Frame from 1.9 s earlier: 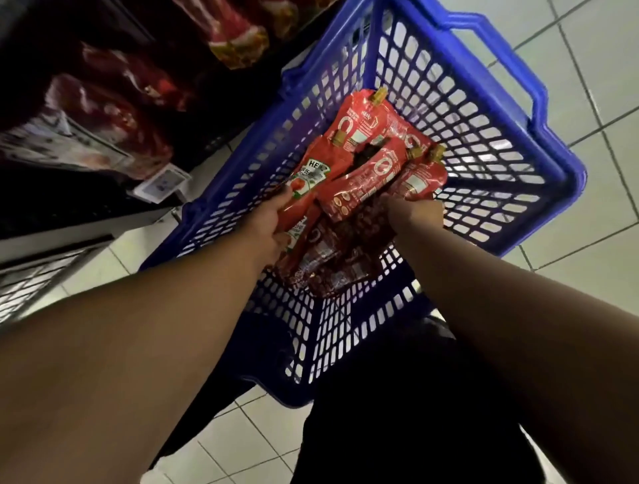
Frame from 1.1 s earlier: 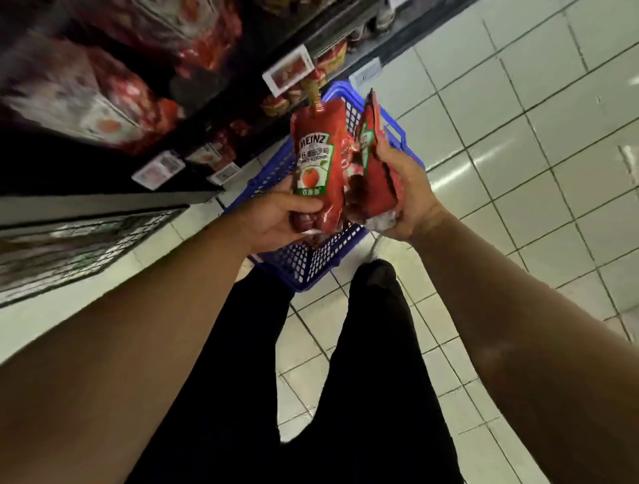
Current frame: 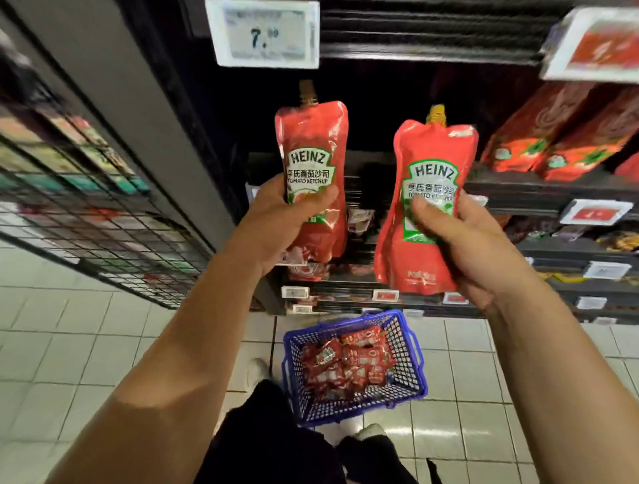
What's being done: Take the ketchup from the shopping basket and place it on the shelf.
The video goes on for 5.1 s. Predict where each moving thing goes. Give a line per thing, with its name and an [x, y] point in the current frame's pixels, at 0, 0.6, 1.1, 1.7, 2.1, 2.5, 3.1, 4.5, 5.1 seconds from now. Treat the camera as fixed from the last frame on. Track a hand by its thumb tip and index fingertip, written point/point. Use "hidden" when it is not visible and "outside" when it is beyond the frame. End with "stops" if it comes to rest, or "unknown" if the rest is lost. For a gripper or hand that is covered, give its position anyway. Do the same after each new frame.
red Heinz ketchup pouch: [313, 180] [295, 133] [292, 68] [280, 49] [279, 47] [280, 37] [278, 48] hidden [296, 80]
red Heinz ketchup pouch: [426, 205] [384, 170] [391, 156] [367, 76] [349, 46] [358, 38] [353, 64] [391, 161] [388, 103]
left hand: [339, 191]/[331, 178] [323, 134]/[312, 135] [306, 76]/[296, 57] [305, 98]/[269, 51] [304, 89]/[246, 26] [298, 89]/[254, 27] [285, 87]/[272, 53] [354, 179]/[362, 155] [309, 100]/[298, 82]
right hand: [410, 205]/[407, 192] [368, 154]/[363, 159] [375, 140]/[373, 143] [345, 55]/[361, 54] [331, 33]/[349, 16] [329, 73]/[363, 37] [338, 74]/[346, 66] [416, 130]/[406, 141] [416, 20]/[429, 11]

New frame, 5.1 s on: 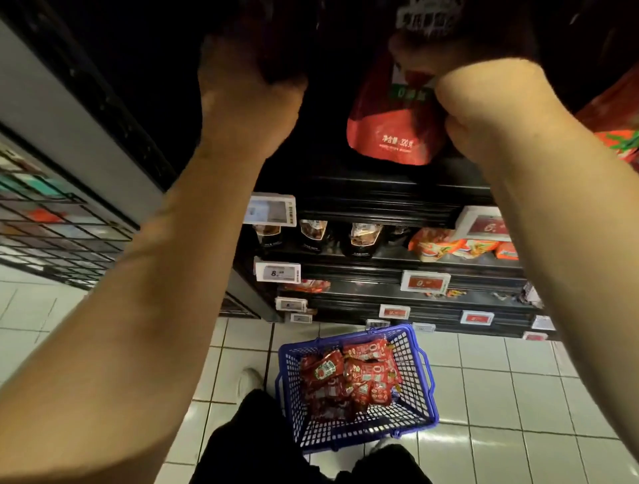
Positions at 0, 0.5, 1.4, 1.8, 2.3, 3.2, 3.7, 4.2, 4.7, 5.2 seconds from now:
red Heinz ketchup pouch: [280, 40] outside outside hidden hidden hidden hidden hidden hidden hidden
red Heinz ketchup pouch: [409, 80] [387, 15] outside hidden hidden hidden hidden hidden hidden hidden
red Heinz ketchup pouch: [324, 368] [324, 368] [324, 368] [324, 368] [324, 368] [324, 368] [330, 365] [327, 365] [359, 388] [410, 366]
red Heinz ketchup pouch: hidden hidden hidden hidden hidden [368, 371] [368, 371] [367, 368] [428, 410] outside
left hand: [297, 69]/[284, 45] [294, 28]/outside [266, 26]/[251, 20] [283, 44]/[243, 19] [292, 128]/[295, 103] [328, 407]/[318, 386] [339, 385]/[320, 357] [326, 381]/[316, 370] [366, 408]/[365, 395] [411, 368]/[427, 373]
right hand: outside outside [345, 40]/[362, 14] [334, 47]/[353, 32] [434, 167]/[454, 148] [388, 417]/[388, 420] unknown

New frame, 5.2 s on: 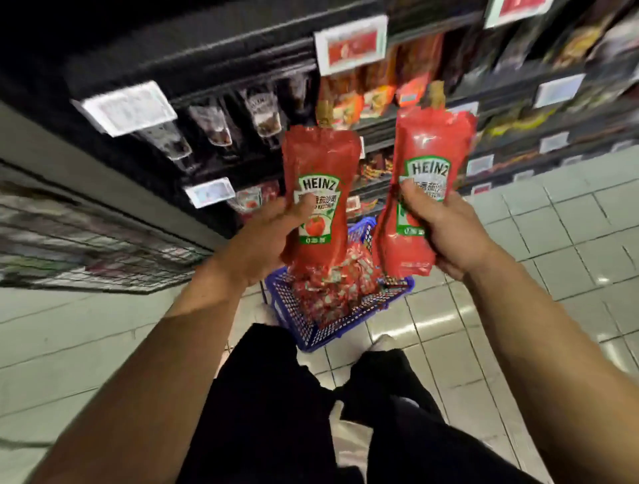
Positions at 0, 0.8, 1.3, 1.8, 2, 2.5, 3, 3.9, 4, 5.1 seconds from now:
red Heinz ketchup pouch: [318, 200] outside outside outside outside outside outside hidden hidden hidden
red Heinz ketchup pouch: [424, 193] outside outside outside outside outside outside hidden hidden hidden
left hand: [316, 199]/[334, 201] outside outside outside outside outside outside outside outside [317, 282]/[313, 272]
right hand: [395, 191]/[387, 183] outside outside outside outside outside outside outside outside [381, 273]/[379, 275]

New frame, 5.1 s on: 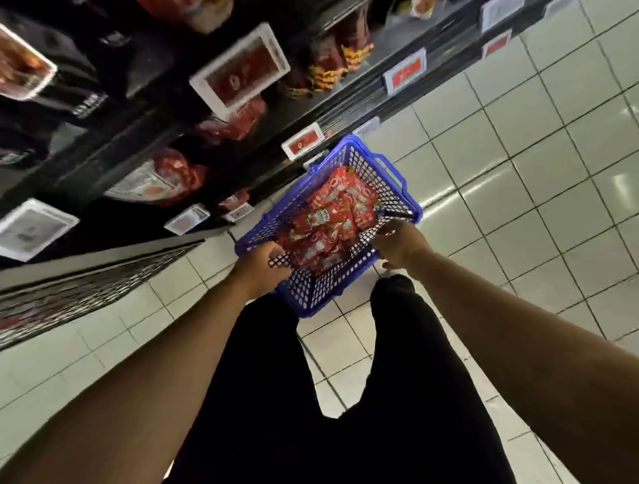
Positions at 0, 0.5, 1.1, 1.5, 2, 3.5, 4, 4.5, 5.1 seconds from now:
red Heinz ketchup pouch: [313, 248] [313, 248] [324, 247] [313, 259] [317, 213] hidden hidden hidden hidden
red Heinz ketchup pouch: [318, 218] [318, 218] [316, 221] [346, 220] [409, 187] hidden hidden hidden hidden
left hand: [290, 271]/[283, 255] [324, 257]/[303, 237] [323, 260]/[313, 243] [322, 268]/[322, 254] [326, 214]/[344, 206] unknown
right hand: [374, 237]/[371, 240] [342, 221]/[347, 215] [325, 226]/[334, 209] [357, 219]/[359, 215] [427, 191]/[433, 173] unknown

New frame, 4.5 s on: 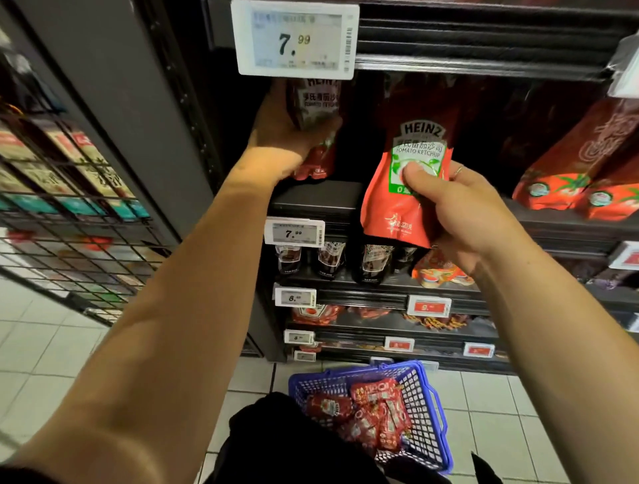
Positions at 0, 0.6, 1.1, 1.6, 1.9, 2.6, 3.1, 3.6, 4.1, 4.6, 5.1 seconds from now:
red Heinz ketchup pouch: [315, 118] [297, 110] [297, 108] [300, 109] hidden hidden hidden hidden hidden hidden hidden
red Heinz ketchup pouch: [411, 170] [396, 127] [368, 105] [355, 108] hidden hidden hidden hidden hidden hidden hidden
red Heinz ketchup pouch: [329, 407] [329, 407] [329, 407] [329, 407] [329, 407] [329, 407] [329, 407] [329, 407] [334, 404] [331, 410] [341, 420]
left hand: [337, 119]/[306, 88] [305, 151]/[278, 112] [299, 151]/[262, 101] [314, 125]/[275, 99] [317, 120]/[283, 98] [317, 165]/[320, 147] [381, 330]/[386, 318] [342, 458]/[336, 443] [328, 431]/[330, 402] [323, 422]/[326, 397] [346, 442]/[344, 432]
right hand: [404, 170]/[398, 167] [385, 140]/[398, 129] [355, 138]/[390, 105] [344, 126]/[367, 116] [342, 123]/[355, 115] [451, 210]/[449, 194] [499, 374]/[506, 370] [437, 436]/[439, 439] [389, 423]/[393, 425] [374, 430]/[386, 434] [393, 442]/[390, 435]

